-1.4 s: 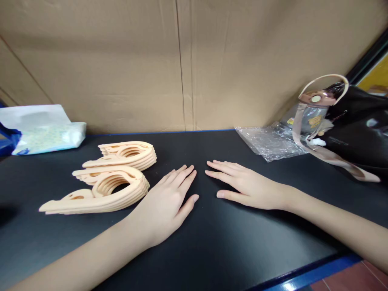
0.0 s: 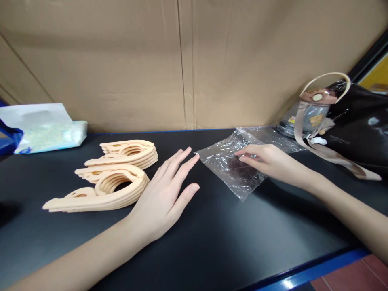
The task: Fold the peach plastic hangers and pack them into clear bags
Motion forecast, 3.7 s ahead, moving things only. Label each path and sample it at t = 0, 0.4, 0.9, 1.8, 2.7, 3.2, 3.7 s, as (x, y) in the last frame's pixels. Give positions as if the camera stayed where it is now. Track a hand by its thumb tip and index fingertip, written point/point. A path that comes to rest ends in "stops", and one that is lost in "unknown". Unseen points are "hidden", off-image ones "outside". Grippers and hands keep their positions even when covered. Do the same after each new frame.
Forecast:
clear plastic bag: (233, 164) (228, 183) (238, 198) (226, 213) (239, 228) (234, 235) (235, 241)
left hand: (194, 184)/(199, 158) (205, 197)/(200, 185) (205, 222)/(197, 172) (200, 225)/(195, 174) (207, 250)/(196, 186) (216, 269)/(202, 197) (217, 271)/(204, 200)
right hand: (241, 158)/(235, 157) (246, 156)/(240, 158) (237, 173)/(230, 174) (232, 254)/(198, 190) (198, 172)/(185, 148) (129, 205)/(128, 189) (136, 195)/(140, 195)

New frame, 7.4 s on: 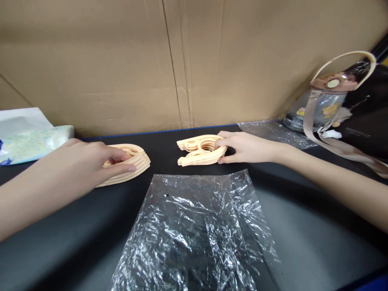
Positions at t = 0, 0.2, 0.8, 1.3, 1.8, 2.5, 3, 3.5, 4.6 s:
clear plastic bag: (197, 234) (197, 234) (197, 234) (197, 234) (197, 234) (197, 234) (197, 234) (200, 238) (216, 245)
peach folding hanger: (201, 145) (201, 145) (201, 146) (201, 147) (201, 147) (200, 145) (200, 141) (263, 203) (226, 204)
right hand: (219, 161)/(221, 157) (219, 161)/(218, 157) (219, 162)/(214, 157) (218, 164)/(212, 155) (213, 172)/(200, 138) (202, 163)/(194, 134) (202, 158)/(198, 130) (276, 226)/(255, 185) (249, 218)/(236, 181)

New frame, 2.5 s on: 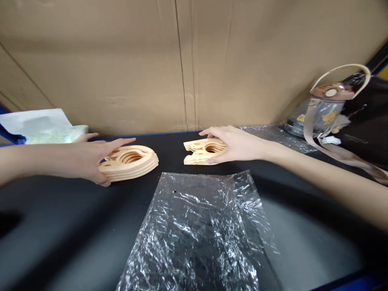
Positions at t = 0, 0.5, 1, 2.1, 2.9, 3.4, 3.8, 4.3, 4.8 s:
clear plastic bag: (201, 233) (201, 233) (203, 234) (219, 241) (221, 239) (233, 243) (237, 237) (238, 235) (234, 236)
peach folding hanger: (206, 146) (206, 143) (264, 201) (228, 202) (194, 206) (196, 209) (198, 207) (195, 206) (193, 205)
left hand: (109, 169)/(132, 140) (145, 171)/(152, 126) (173, 206)/(182, 174) (186, 225)/(183, 179) (184, 231)/(185, 180) (169, 248)/(174, 183) (174, 242)/(177, 184) (172, 236)/(189, 192) (170, 235)/(185, 187)
right hand: (208, 163)/(200, 136) (208, 158)/(204, 132) (276, 221)/(257, 183) (251, 215)/(239, 180) (223, 207)/(214, 174) (226, 203)/(220, 170) (236, 202)/(226, 174) (233, 200)/(221, 171) (256, 166)/(244, 158)

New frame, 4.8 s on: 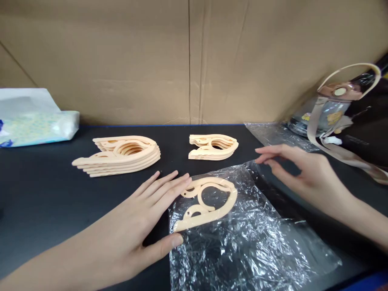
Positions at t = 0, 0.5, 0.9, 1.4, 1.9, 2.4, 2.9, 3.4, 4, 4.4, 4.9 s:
clear plastic bag: (239, 233) (238, 231) (236, 234) (238, 238) (239, 238) (240, 239) (240, 237) (239, 236) (239, 236) (229, 237) (225, 238)
peach folding hanger: (203, 202) (202, 203) (202, 203) (202, 203) (202, 203) (202, 203) (202, 203) (199, 206) (198, 209) (198, 208) (197, 215)
peach folding hanger: (212, 144) (212, 142) (247, 142) (280, 204) (238, 195) (233, 196) (210, 199) (205, 199) (204, 202) (201, 202) (198, 209)
left hand: (176, 233)/(193, 181) (171, 234)/(186, 176) (169, 235)/(184, 178) (170, 234)/(185, 178) (170, 236)/(187, 180) (172, 234)/(188, 180) (177, 233)/(187, 178) (179, 228)/(186, 178) (182, 239)/(195, 182) (182, 221)/(195, 176) (177, 233)/(198, 181)
right hand: (268, 161)/(255, 153) (217, 159)/(209, 126) (253, 157)/(245, 122) (296, 220)/(277, 175) (249, 219)/(242, 171) (262, 202)/(250, 164) (242, 203)/(234, 166) (240, 202)/(233, 170) (237, 204)/(231, 166) (234, 209)/(230, 169) (232, 206)/(224, 169)

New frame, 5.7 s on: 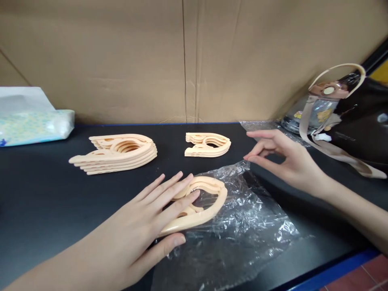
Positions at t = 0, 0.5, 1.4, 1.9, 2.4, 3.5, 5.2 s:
clear plastic bag: (227, 226) (219, 225) (220, 231) (216, 233) hidden (214, 230) hidden
peach folding hanger: (194, 207) (186, 197) stops
peach folding hanger: (195, 201) (187, 191) stops
peach folding hanger: (207, 142) (206, 141) (284, 177) (253, 220) (244, 227) (209, 252) (190, 252)
left hand: (178, 232)/(203, 197) (172, 243)/(186, 178) (176, 282)/(193, 184) (178, 278)/(194, 184) unknown
right hand: (252, 158)/(246, 137) (211, 153)/(205, 125) (291, 190)/(277, 149) (266, 232)/(240, 190) (273, 227)/(247, 178) (253, 235)/(233, 188) (238, 142)/(223, 135)

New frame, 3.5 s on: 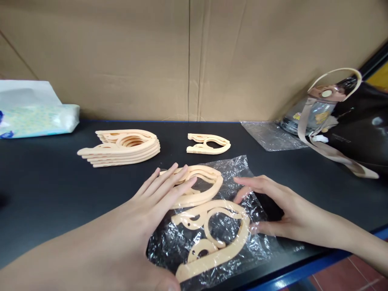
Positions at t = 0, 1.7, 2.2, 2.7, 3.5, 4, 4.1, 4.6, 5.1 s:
clear plastic bag: (215, 220) hidden (222, 216) (220, 217) (216, 218) stops
peach folding hanger: (211, 238) (194, 237) stops
peach folding hanger: (207, 142) (207, 142) (207, 142) (252, 151) (240, 222) (232, 225) (224, 229) (201, 233) (194, 235)
right hand: (251, 225)/(234, 181) (239, 140)/(224, 133) (209, 155)/(200, 126) (254, 164)/(249, 125) (257, 245)/(238, 189) (268, 219)/(245, 176) (263, 223)/(241, 179) (245, 231)/(226, 193) (239, 232)/(219, 193)

